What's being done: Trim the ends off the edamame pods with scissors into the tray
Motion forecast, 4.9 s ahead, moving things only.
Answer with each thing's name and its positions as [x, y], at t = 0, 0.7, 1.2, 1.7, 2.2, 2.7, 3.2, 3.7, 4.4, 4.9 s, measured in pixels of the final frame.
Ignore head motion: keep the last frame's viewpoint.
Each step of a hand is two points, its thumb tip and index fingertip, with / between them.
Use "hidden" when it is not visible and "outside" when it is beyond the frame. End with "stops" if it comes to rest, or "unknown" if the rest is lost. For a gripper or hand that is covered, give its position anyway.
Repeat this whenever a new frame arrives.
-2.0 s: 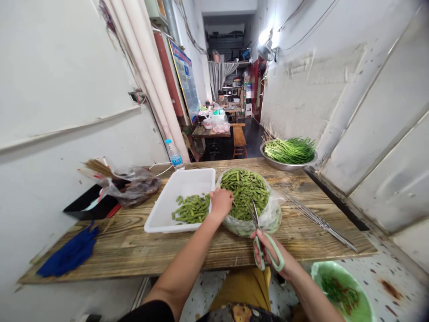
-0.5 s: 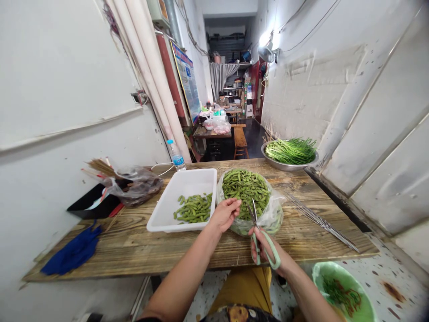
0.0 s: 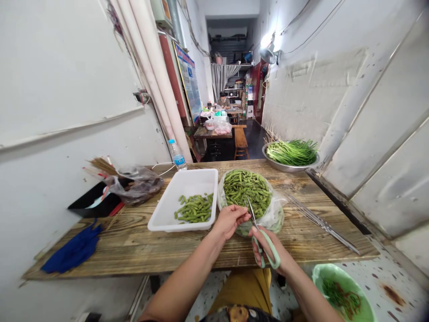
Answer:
green edamame pod: hidden hidden hidden hidden [250, 214] [247, 202] [251, 210] [250, 214] hidden hidden
left hand: [248, 208]/[244, 211] [233, 196]/[234, 198] [241, 198]/[243, 199] [236, 203]/[240, 205] [250, 214]/[250, 215] [250, 203]/[244, 202] [253, 210]/[248, 207] [252, 213]/[250, 211] [215, 193]/[217, 190] [234, 201]/[236, 206]
right hand: [252, 228]/[251, 237] [257, 228]/[250, 237] [259, 228]/[253, 237] [261, 228]/[255, 237] [251, 230]/[255, 239] [256, 228]/[255, 236] [256, 226]/[254, 234] [253, 229]/[255, 234] [257, 226]/[254, 233] [258, 228]/[255, 236]

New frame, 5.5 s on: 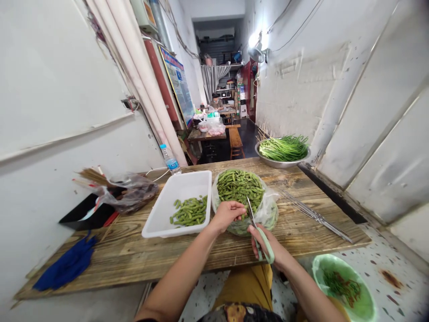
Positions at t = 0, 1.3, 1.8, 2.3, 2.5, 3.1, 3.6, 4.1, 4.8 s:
green edamame pod: hidden hidden hidden hidden [238, 204] [243, 210] [245, 213] hidden hidden
left hand: [249, 210]/[246, 209] [245, 206]/[239, 209] [209, 195]/[212, 189] [228, 196]/[231, 200] [238, 201]/[240, 206] [245, 210]/[244, 210] [248, 209]/[244, 212] [208, 196]/[211, 189] [244, 208]/[243, 207]

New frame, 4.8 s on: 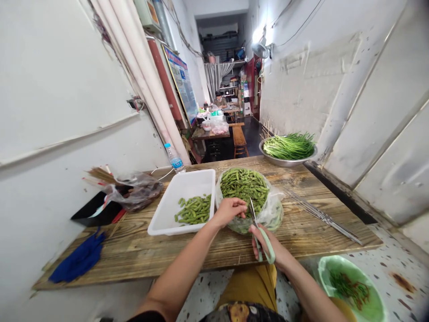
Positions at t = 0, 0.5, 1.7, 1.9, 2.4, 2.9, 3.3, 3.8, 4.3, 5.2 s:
left hand: [248, 207]/[247, 206] [248, 208]/[245, 208] [229, 192]/[232, 195] [238, 188]/[239, 195] [243, 209]/[245, 206] [245, 215]/[249, 215] [245, 202]/[241, 199] [252, 211]/[244, 210] [223, 187]/[226, 186] [248, 205]/[247, 204]

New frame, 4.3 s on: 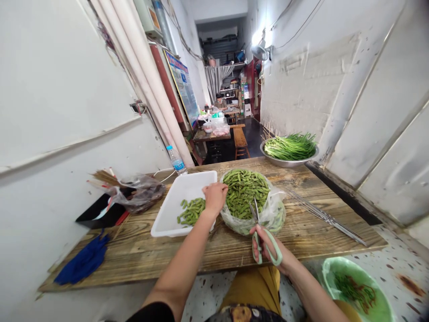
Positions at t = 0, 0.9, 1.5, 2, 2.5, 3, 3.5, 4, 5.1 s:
green edamame pod: hidden [248, 207] [248, 209] [250, 212] [209, 196] hidden hidden hidden hidden
green edamame pod: hidden hidden hidden hidden hidden hidden [246, 209] [246, 208] [245, 223]
left hand: [225, 189]/[227, 188] [250, 207]/[249, 206] [251, 208]/[247, 207] [253, 209]/[247, 212] [214, 197]/[215, 193] [235, 185]/[238, 187] [247, 209]/[248, 208] [247, 205]/[241, 206] [248, 223]/[240, 232]
right hand: [257, 226]/[252, 233] [254, 223]/[254, 232] [255, 224]/[254, 233] [253, 226]/[254, 235] [253, 227]/[254, 236] [256, 229]/[257, 239] [251, 225]/[253, 234] [251, 228]/[254, 237] [248, 239]/[254, 244]

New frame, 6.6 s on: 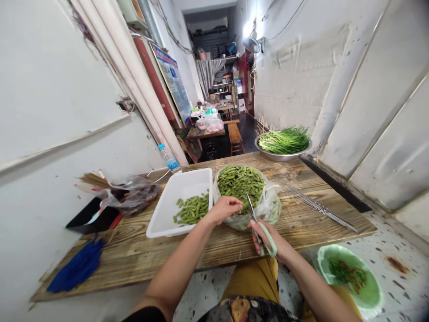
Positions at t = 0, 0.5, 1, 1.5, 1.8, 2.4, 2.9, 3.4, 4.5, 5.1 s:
left hand: [244, 207]/[244, 207] [241, 199]/[234, 201] [239, 199]/[238, 203] [244, 186]/[247, 185] [246, 186]/[247, 187] [248, 207]/[247, 210] [243, 199]/[239, 200] [246, 202]/[241, 205] [234, 182]/[236, 183] [242, 202]/[239, 201]
right hand: [250, 220]/[252, 229] [252, 219]/[250, 226] [249, 221]/[249, 229] [255, 218]/[253, 225] [259, 220]/[257, 226] [247, 223]/[253, 232] [251, 219]/[247, 227] [251, 217]/[247, 226] [256, 222]/[254, 230] [251, 219]/[248, 227]

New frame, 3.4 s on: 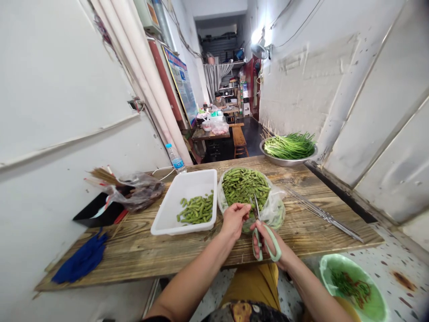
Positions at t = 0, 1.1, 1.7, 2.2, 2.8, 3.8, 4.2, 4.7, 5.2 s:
green edamame pod: hidden hidden hidden hidden hidden [240, 197] [249, 208] stops
left hand: [252, 205]/[246, 208] [238, 184]/[241, 186] [247, 204]/[244, 203] [250, 208]/[248, 205] [249, 210]/[248, 208] [244, 192]/[239, 194] [252, 205]/[244, 204] [252, 208]/[250, 206] [247, 208]/[245, 207]
right hand: [256, 220]/[251, 229] [261, 225]/[258, 233] [256, 222]/[252, 230] [253, 225]/[254, 232] [252, 229]/[259, 235] [253, 228]/[252, 237] [258, 223]/[255, 231] [253, 228]/[257, 235] [251, 228]/[257, 236]

